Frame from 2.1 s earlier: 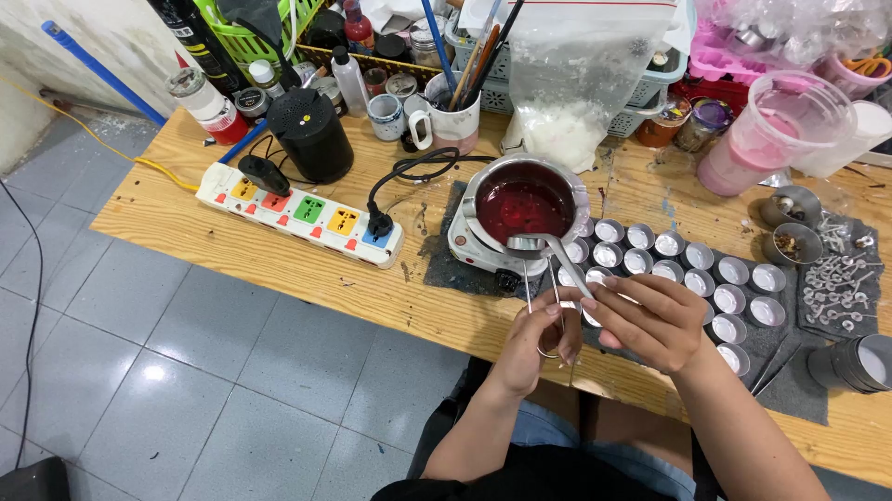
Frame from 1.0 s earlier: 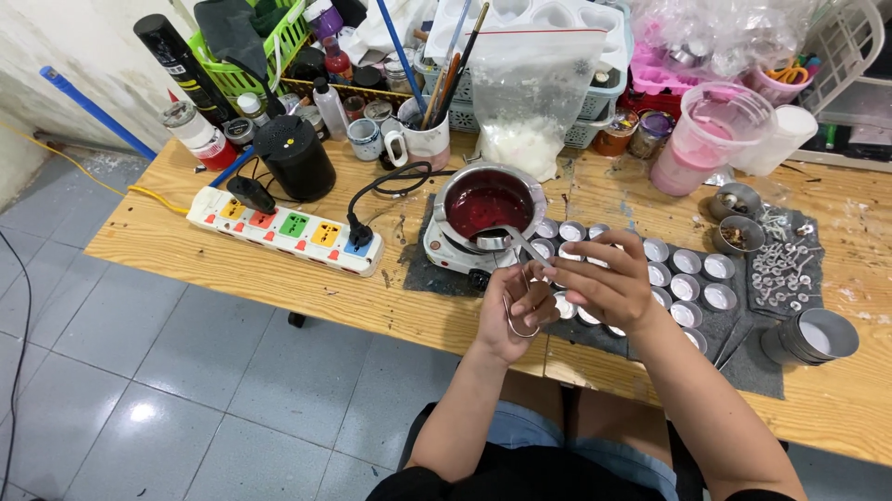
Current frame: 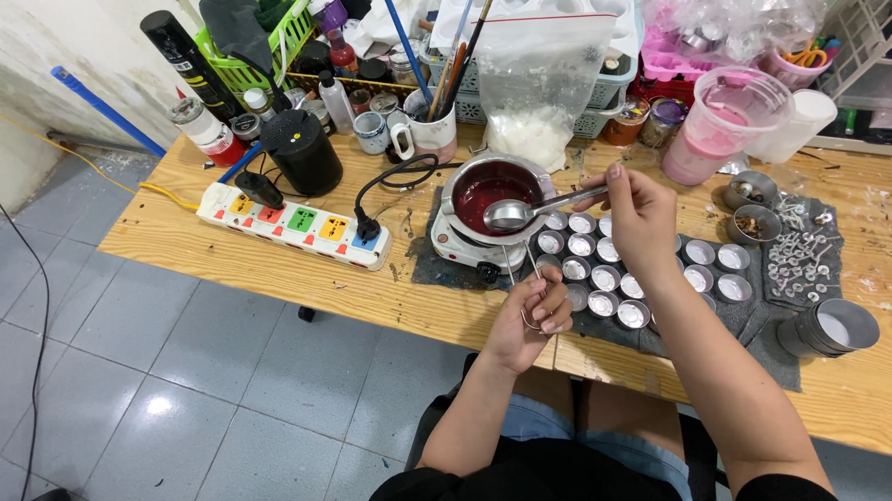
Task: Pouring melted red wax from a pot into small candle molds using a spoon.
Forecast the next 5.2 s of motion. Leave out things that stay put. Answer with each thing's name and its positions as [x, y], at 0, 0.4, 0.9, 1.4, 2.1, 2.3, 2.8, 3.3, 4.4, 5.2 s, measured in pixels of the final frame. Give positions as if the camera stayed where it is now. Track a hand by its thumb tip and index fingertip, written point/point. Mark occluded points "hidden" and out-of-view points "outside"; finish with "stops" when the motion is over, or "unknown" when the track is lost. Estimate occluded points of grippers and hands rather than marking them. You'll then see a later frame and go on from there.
metal spoon: [546, 206] [550, 200] [558, 201] [713, 225] [799, 316] [814, 318] [821, 322] [816, 312] [629, 202] [517, 199]
small aluminum tealight cup: [510, 216] [520, 208] [515, 210] [645, 225] [741, 308] [742, 308] [745, 309] [735, 328] stops
left hand: [542, 280]/[555, 283] [541, 282]/[555, 284] [541, 283]/[557, 286] [538, 286]/[554, 292] [534, 279]/[552, 285] [533, 280]/[552, 285] [532, 281]/[552, 287] [533, 282]/[551, 287] [545, 295]/[569, 299] [545, 298]/[570, 304]
right hand: [612, 167]/[585, 184] [620, 158]/[593, 177] [620, 151]/[595, 174] [838, 197]/[785, 215] [845, 327]/[827, 332] [851, 331]/[841, 337] [850, 333]/[847, 343] [838, 331]/[834, 338] [717, 238]/[691, 237] [533, 199]/[533, 199]

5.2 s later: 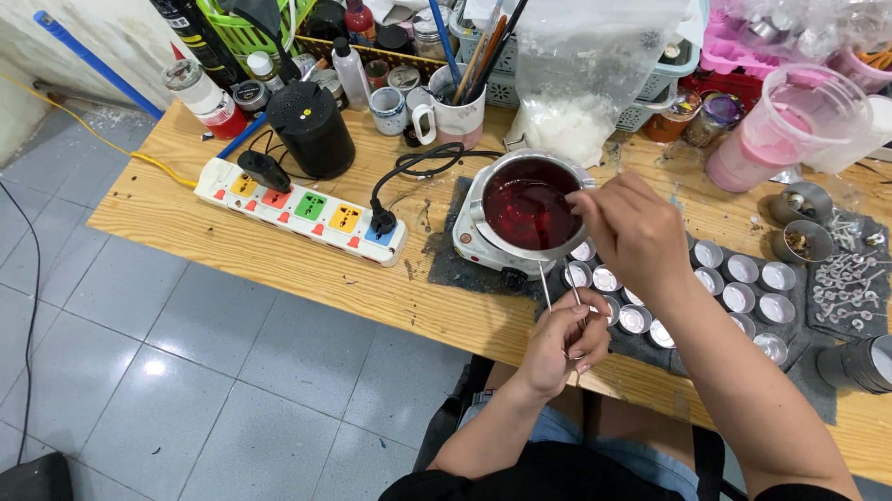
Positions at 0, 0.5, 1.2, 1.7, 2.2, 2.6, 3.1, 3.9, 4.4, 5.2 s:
metal spoon: [560, 199] [570, 190] [562, 193] [570, 205] [583, 191] [576, 192] [575, 208] [586, 185] [590, 208] [590, 208]
metal tweezers: [796, 356] [796, 356] [796, 356] [796, 356] [796, 356] [796, 356] [796, 356] [796, 356] [783, 363] [767, 372]
small aluminum tealight cup: hidden hidden [536, 233] [536, 233] [536, 233] [546, 212] [525, 233] stops
left hand: [578, 307]/[606, 316] [579, 309]/[606, 315] [577, 308]/[606, 316] [578, 309]/[605, 317] [576, 308]/[604, 315] [576, 308]/[605, 316] [576, 307]/[604, 317] [576, 307]/[604, 316] [565, 305]/[595, 317] [552, 299]/[583, 307]
right hand: [579, 200]/[578, 200] [622, 180]/[608, 186] [589, 215]/[589, 208] [634, 185]/[614, 196] [612, 222]/[615, 216] [593, 213]/[597, 208] [612, 179]/[596, 194] [649, 173]/[628, 179] [641, 215]/[659, 169] [746, 375]/[769, 400]

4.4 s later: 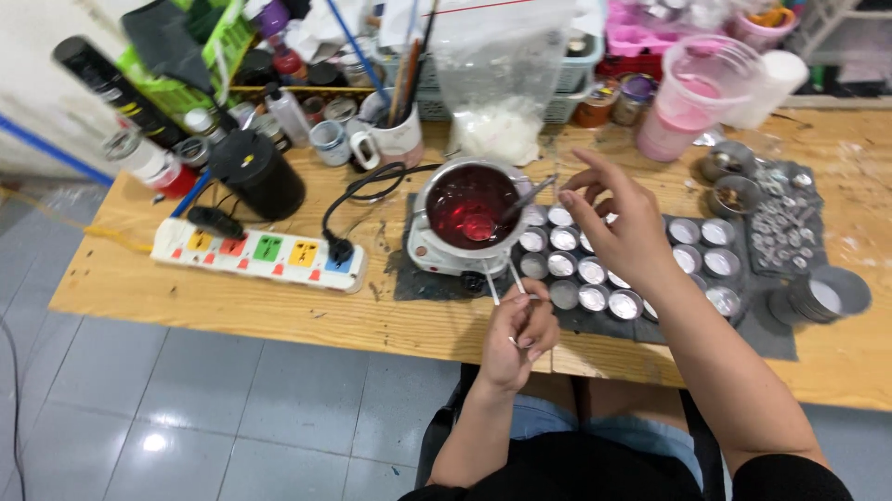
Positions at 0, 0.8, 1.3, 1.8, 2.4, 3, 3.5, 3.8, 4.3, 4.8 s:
steel melting pot with wire handle: [474, 206] [471, 210] [473, 207] [473, 207] [472, 207] [468, 208] [467, 208] [466, 217] stops
metal tweezers: [727, 314] [723, 324] [735, 321] [727, 328] [718, 337] [726, 314] [772, 302] [723, 274] [507, 219] [471, 224]
right hand: [567, 197]/[574, 152] [704, 331]/[730, 350] [715, 333]/[741, 339] [706, 307]/[717, 307] [729, 288]/[737, 290] [708, 329]/[741, 315] [761, 324]/[779, 299] [734, 302]/[724, 272] [528, 224]/[535, 205] [491, 227]/[510, 222]

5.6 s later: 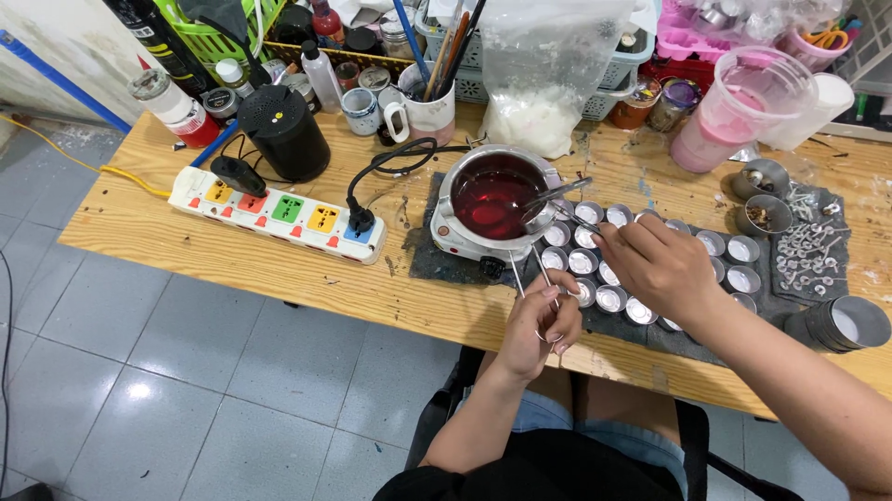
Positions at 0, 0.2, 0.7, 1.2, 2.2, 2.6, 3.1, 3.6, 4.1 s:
metal tweezers: [577, 220] [579, 219] [579, 217] [577, 216] [576, 168] [554, 192] [590, 210] [612, 142] [801, 305]
small aluminum tealight cup: [535, 212] [537, 210] [537, 206] [535, 209] [536, 175] [517, 187] [541, 204] [572, 150] [747, 309]
right hand: [602, 239]/[603, 228] [595, 235]/[602, 228] [593, 231]/[601, 226] [591, 233]/[599, 226] [587, 178]/[612, 183] [598, 212]/[582, 192] [609, 231]/[616, 223] [621, 160]/[641, 167] [815, 319]/[847, 324]

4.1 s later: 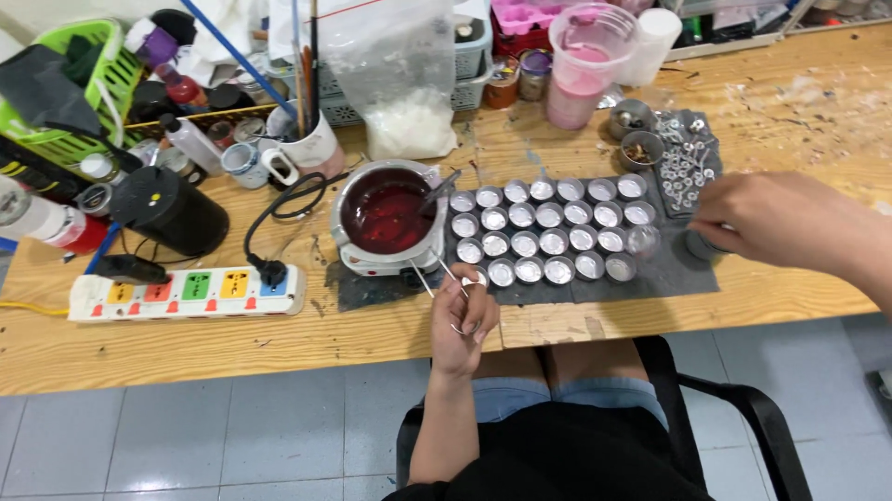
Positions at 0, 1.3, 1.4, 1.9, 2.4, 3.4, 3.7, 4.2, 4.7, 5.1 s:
metal spoon: [438, 191] [438, 191] [438, 191] [438, 191] [438, 191] [438, 191] [438, 191] [438, 191] [402, 186] [433, 183]
metal tweezers: [679, 225] [386, 208] [382, 211] [382, 184] [447, 163] [717, 129] [703, 110] [471, 153] [435, 204] [480, 209]
small aluminum tealight cup: [643, 242] [648, 268] stops
small metal wick tab: hidden hidden hidden [364, 199] [421, 178] hidden hidden hidden hidden hidden
right hand: [693, 233]/[721, 229] [402, 214]/[424, 201] [392, 214]/[415, 204] [400, 187]/[414, 182] [470, 165]/[482, 162] [717, 129]/[733, 137] [703, 118]/[720, 116] [470, 182]/[501, 160] [459, 206]/[460, 190] [495, 202]/[494, 196]

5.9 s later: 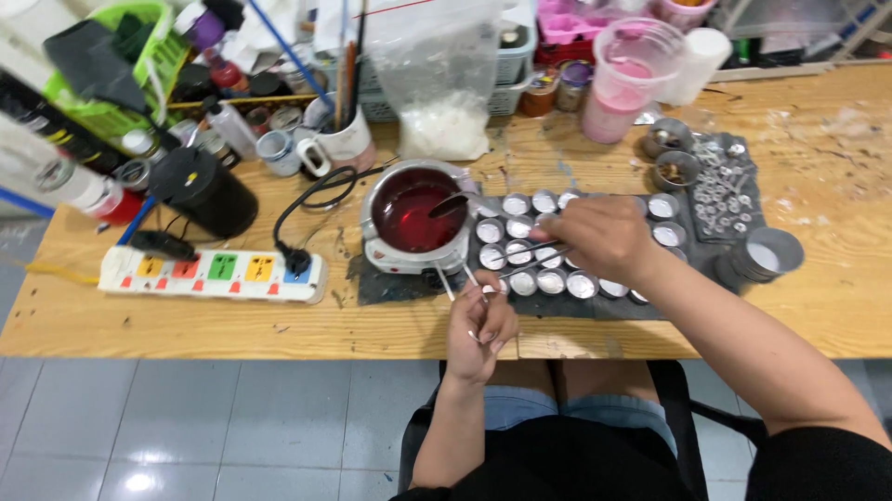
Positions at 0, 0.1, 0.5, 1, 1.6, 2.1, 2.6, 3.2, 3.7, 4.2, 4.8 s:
metal spoon: [482, 203] [488, 212] [537, 183] [578, 172] [575, 168] stops
metal tweezers: [530, 259] [528, 267] [618, 201] [627, 149] [472, 174] [418, 206] [421, 192] [567, 165] [753, 159] [763, 157] [762, 150]
small metal wick tab: hidden hidden hidden hidden hidden hidden [403, 203] [588, 176] [721, 156] [730, 152] hidden
left hand: [471, 287]/[498, 292] [471, 287]/[495, 291] [471, 286]/[497, 291] [469, 286]/[496, 291] [494, 290]/[518, 290] [496, 290]/[519, 290] [497, 291]/[520, 292] [488, 287]/[517, 291] [479, 280]/[504, 286] stops
right hand: [538, 232]/[547, 225] [531, 239]/[544, 229] [593, 201]/[599, 205] [620, 157]/[631, 167] [492, 183]/[498, 171] [434, 216]/[448, 200] [442, 195]/[453, 189] [586, 174]/[596, 165] [775, 167]/[787, 177] [778, 163]/[792, 174] [767, 156]/[789, 164]

